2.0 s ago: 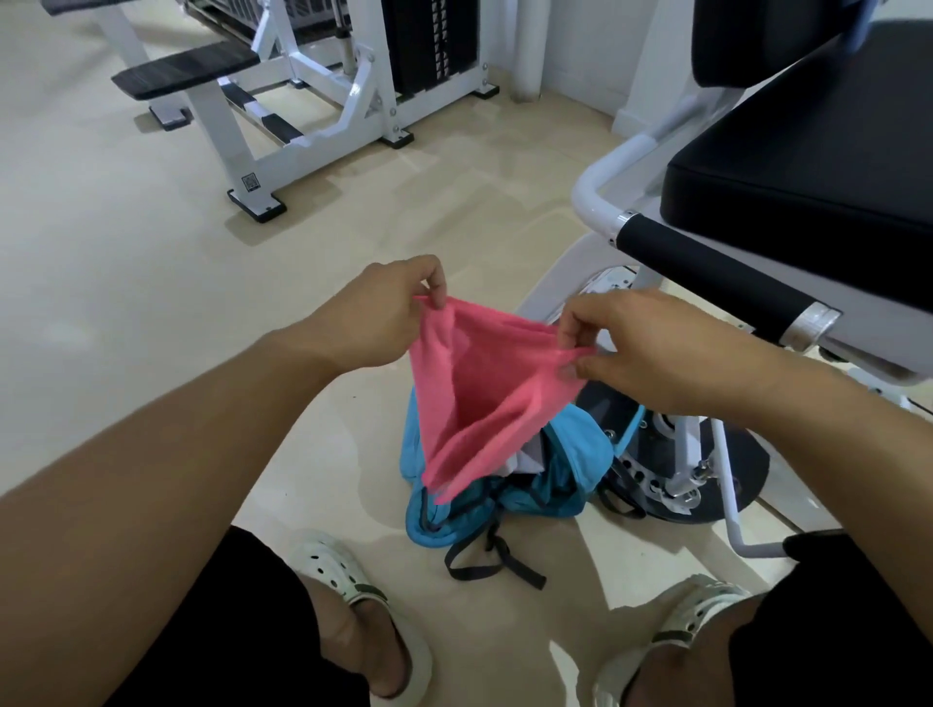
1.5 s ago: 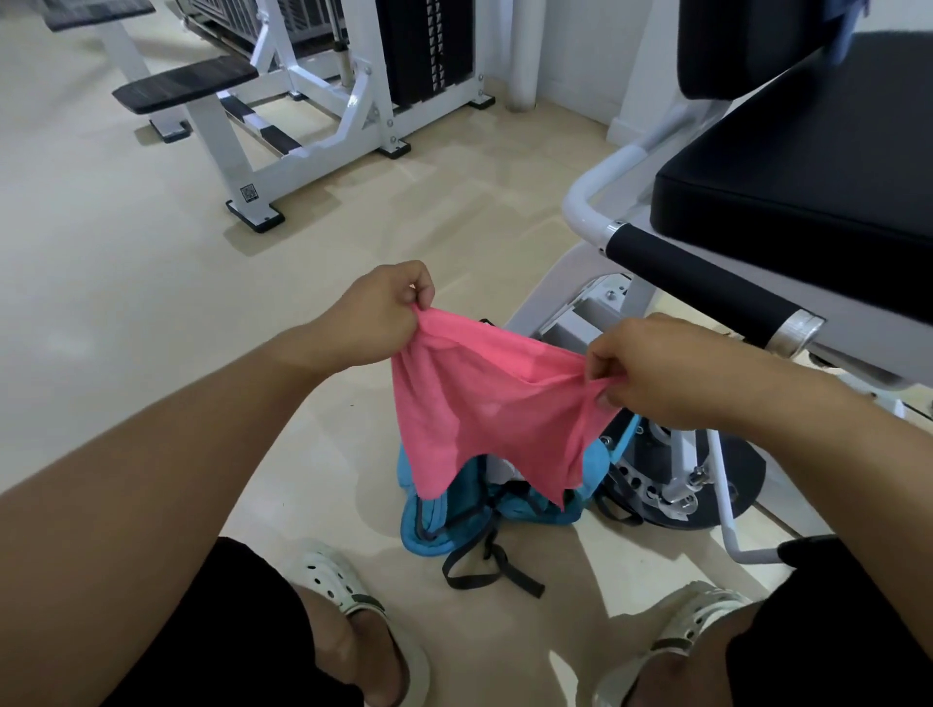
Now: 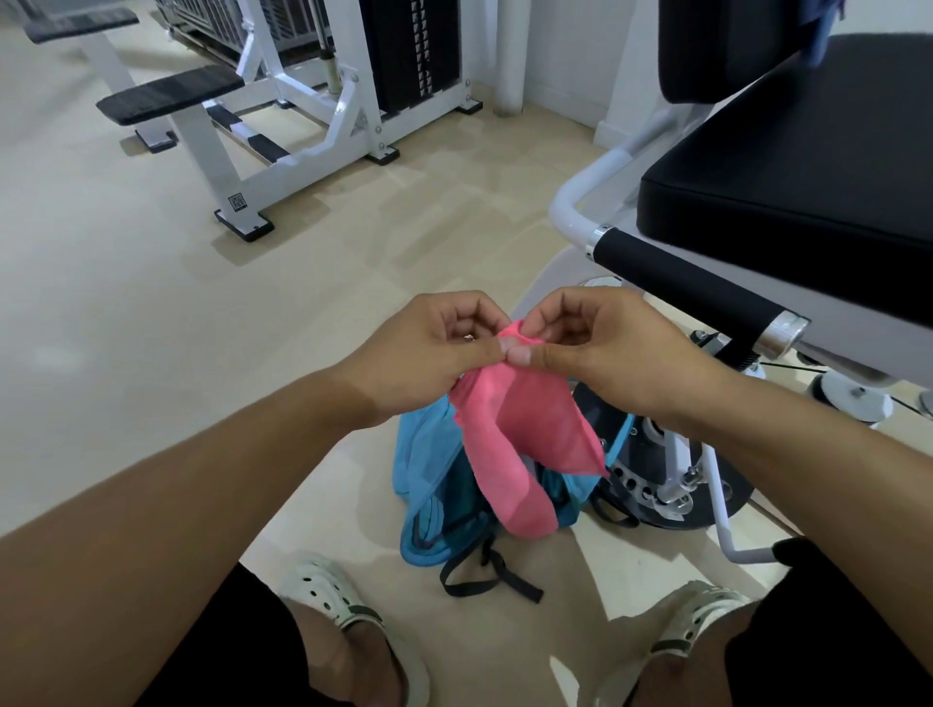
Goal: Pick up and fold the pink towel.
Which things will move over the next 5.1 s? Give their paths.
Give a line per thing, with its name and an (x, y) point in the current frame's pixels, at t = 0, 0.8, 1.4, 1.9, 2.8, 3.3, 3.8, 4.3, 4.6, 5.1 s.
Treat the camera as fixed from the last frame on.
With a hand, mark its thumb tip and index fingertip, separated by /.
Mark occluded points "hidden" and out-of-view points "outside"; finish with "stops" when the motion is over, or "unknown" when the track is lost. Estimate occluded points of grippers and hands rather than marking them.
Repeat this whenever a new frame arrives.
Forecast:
small pink towel: (522, 420) (539, 411) (521, 424) (515, 437) (469, 385) (503, 386) (524, 437) (518, 422) (494, 412) (479, 400)
left hand: (510, 346)/(511, 347) (499, 352)/(513, 349) (524, 396)/(515, 378) (502, 417)/(491, 409) (422, 299)/(418, 306) (496, 310)/(511, 317) (520, 328)/(543, 347) (521, 339)/(545, 354) (489, 317)/(506, 346) (454, 306)/(466, 334)
right hand: (508, 357)/(522, 344) (520, 328)/(520, 326) (522, 330)/(528, 335) (542, 301)/(554, 316) (553, 318)/(547, 315) (532, 353)/(521, 335) (531, 338)/(544, 336) (523, 355)/(544, 349) (534, 421)/(555, 398) (533, 395)/(555, 387)

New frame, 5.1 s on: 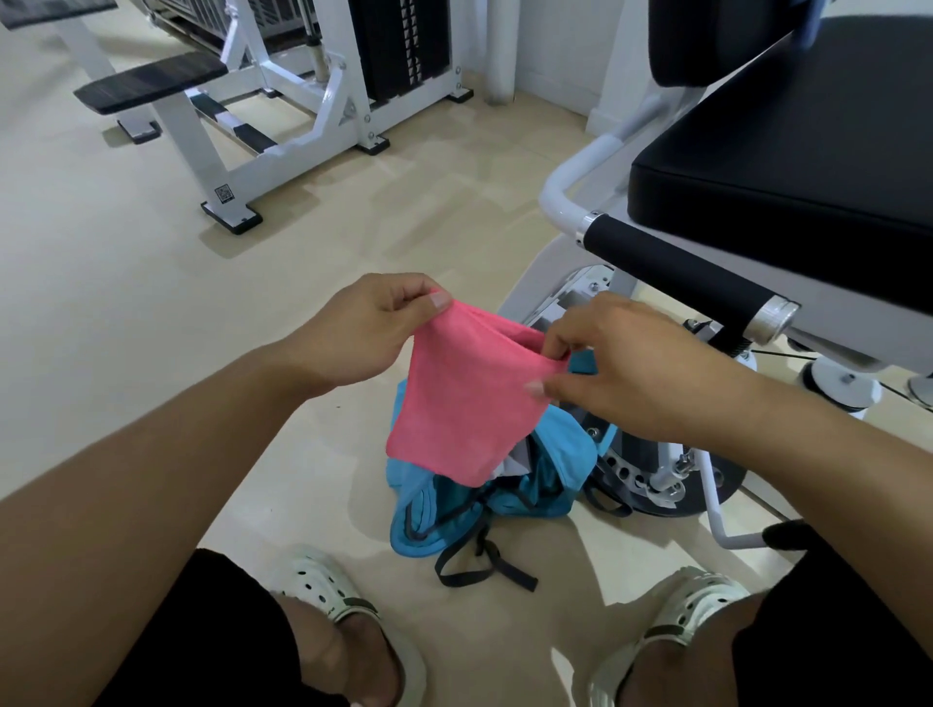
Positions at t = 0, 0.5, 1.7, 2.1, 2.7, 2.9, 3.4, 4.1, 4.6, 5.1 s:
small pink towel: (469, 391) (489, 398) (514, 416) (476, 400) (446, 370) (465, 370) (485, 408) (471, 409) (480, 433) (456, 353)
left hand: (443, 296)/(455, 324) (450, 310)/(446, 347) (497, 344)/(494, 351) (460, 269)/(434, 311) (358, 260)/(356, 302) (452, 289)/(428, 315) (514, 341)/(512, 343) (484, 316)/(469, 346) (525, 350)/(536, 369) (342, 294)/(316, 341)
right hand: (523, 385)/(546, 377) (520, 419)/(523, 376) (488, 381)/(510, 377) (511, 438)/(524, 420) (551, 367)/(553, 356) (526, 349)/(521, 330) (534, 357)/(540, 342) (526, 378)/(539, 366) (529, 373)/(543, 356) (572, 324)/(581, 336)

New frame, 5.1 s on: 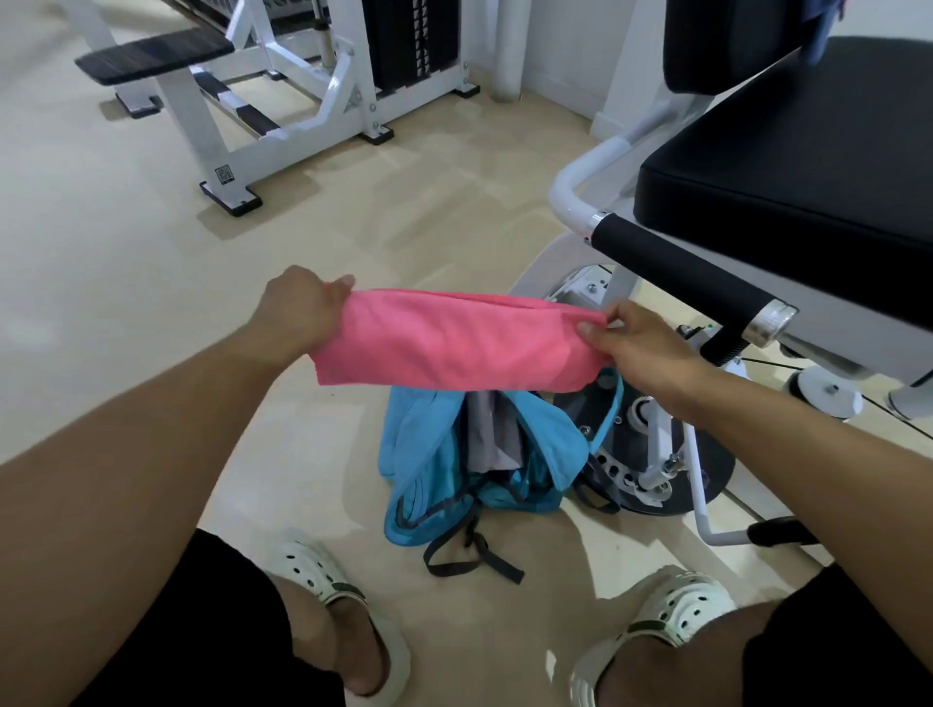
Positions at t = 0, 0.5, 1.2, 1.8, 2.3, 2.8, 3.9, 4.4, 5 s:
small pink towel: (459, 343) (486, 365) (514, 410) (514, 412) (511, 405) (493, 397) (507, 391) (504, 378) (509, 405)
left hand: (348, 278)/(320, 324) (400, 308)/(397, 330) (475, 337)/(477, 375) (484, 356)/(501, 381) (491, 334)/(499, 377) (491, 394)/(476, 320) (477, 358)/(497, 367) (459, 353)/(491, 357) (498, 383)/(488, 368)
right hand: (575, 320)/(582, 332) (612, 303)/(600, 322) (544, 320)/(550, 335) (495, 368)/(505, 345) (474, 399)/(491, 328) (521, 408)/(480, 317) (543, 396)/(499, 357) (515, 402)/(495, 344) (561, 428)/(497, 366)

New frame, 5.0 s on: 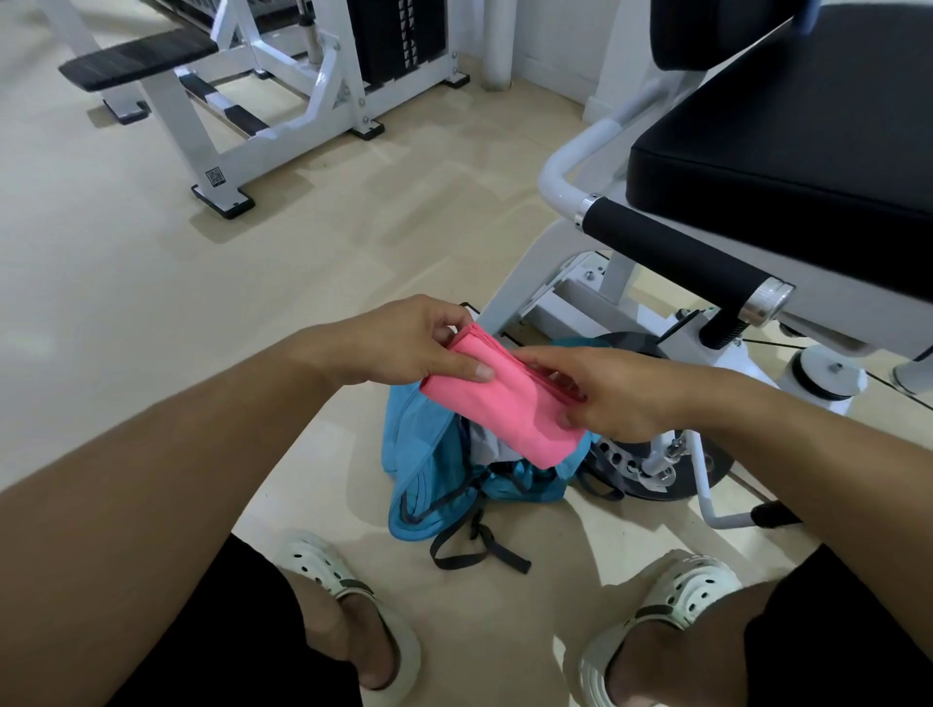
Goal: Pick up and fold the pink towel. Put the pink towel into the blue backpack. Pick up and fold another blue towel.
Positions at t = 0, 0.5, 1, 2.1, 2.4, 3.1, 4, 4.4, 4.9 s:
small pink towel: (503, 396) (512, 391) (519, 427) (500, 375) (476, 399) (498, 413) stops
blue towel: (808, 15) (808, 15) (808, 15) (808, 15) (808, 15) (808, 15) (808, 15) (808, 15) outside
turquoise blue backpack: (481, 452) (481, 452) (481, 452) (461, 393) (473, 397) (474, 424) (485, 441) stops
left hand: (493, 375)/(484, 360) (479, 357)/(471, 351) (443, 451)/(421, 450) (428, 399)/(459, 361) (429, 407)/(443, 406) (440, 388)/(454, 388) (581, 205)/(626, 167) (777, 69)/outside (847, 69)/outside
right hand: (560, 418)/(493, 358) (540, 403)/(511, 371) (540, 444)/(539, 430) (511, 380)/(521, 359) (496, 408)/(497, 374) (514, 378)/(518, 380) (686, 105)/(662, 65) outside outside

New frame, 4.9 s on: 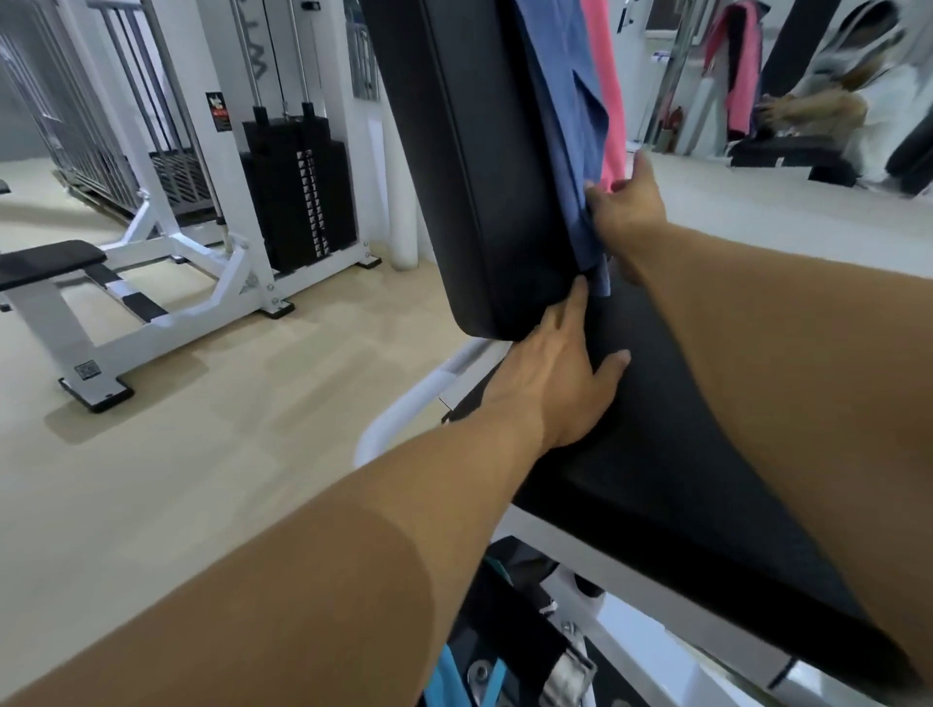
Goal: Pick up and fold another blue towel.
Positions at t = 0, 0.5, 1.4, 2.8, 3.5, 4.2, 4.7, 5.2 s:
blue towel: (569, 124) (562, 135) (512, 706) (264, 584) outside outside outside outside
long pink towel: (606, 87) (606, 113) (810, 613) (706, 465) (523, 500) stops
left hand: (625, 350)/(581, 271) (563, 327)/(553, 257) (376, 393)/(413, 408) (224, 514)/(230, 532) (228, 637)/(268, 635) (114, 638)/(88, 668) (199, 674)/(238, 665) outside
right hand: (587, 182)/(626, 156) (583, 222)/(586, 211) (536, 347)/(574, 400) (526, 395)/(570, 329) (455, 448)/(387, 400) (232, 665)/outside (236, 697)/(257, 637) (356, 592)/(349, 610)

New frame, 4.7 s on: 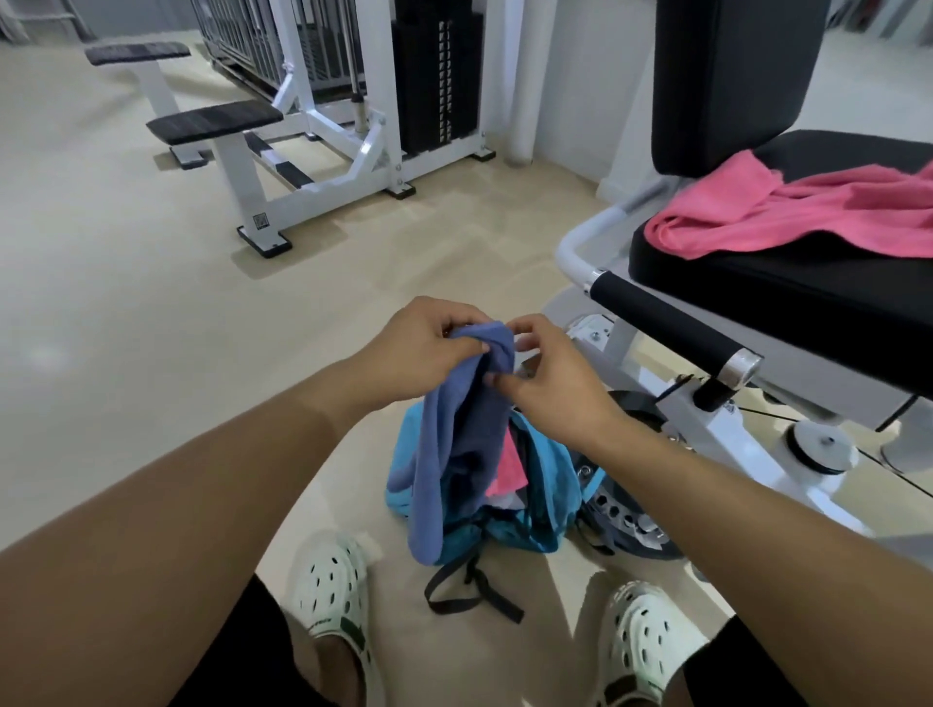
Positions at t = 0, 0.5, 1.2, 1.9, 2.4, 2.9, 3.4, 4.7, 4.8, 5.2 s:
blue towel: (459, 430) (495, 421) (474, 416) (486, 420) (458, 397) (486, 421) (493, 408) (509, 425) (509, 426) (476, 412)
left hand: (474, 348)/(497, 348) (482, 442)/(467, 431) (485, 337)/(486, 343) (494, 375)/(491, 361) (471, 334)/(455, 344) (487, 338)/(489, 338) (488, 335)/(509, 337) (503, 354)/(513, 356) (502, 352)/(510, 356) (484, 331)/(489, 351)
right hand: (489, 372)/(497, 346) (550, 343)/(546, 353) (471, 381)/(481, 357) (497, 342)/(477, 345) (465, 403)/(478, 412) (519, 339)/(513, 330) (498, 341)/(505, 349) (496, 346)/(513, 349) (495, 348)/(513, 351) (490, 372)/(504, 369)

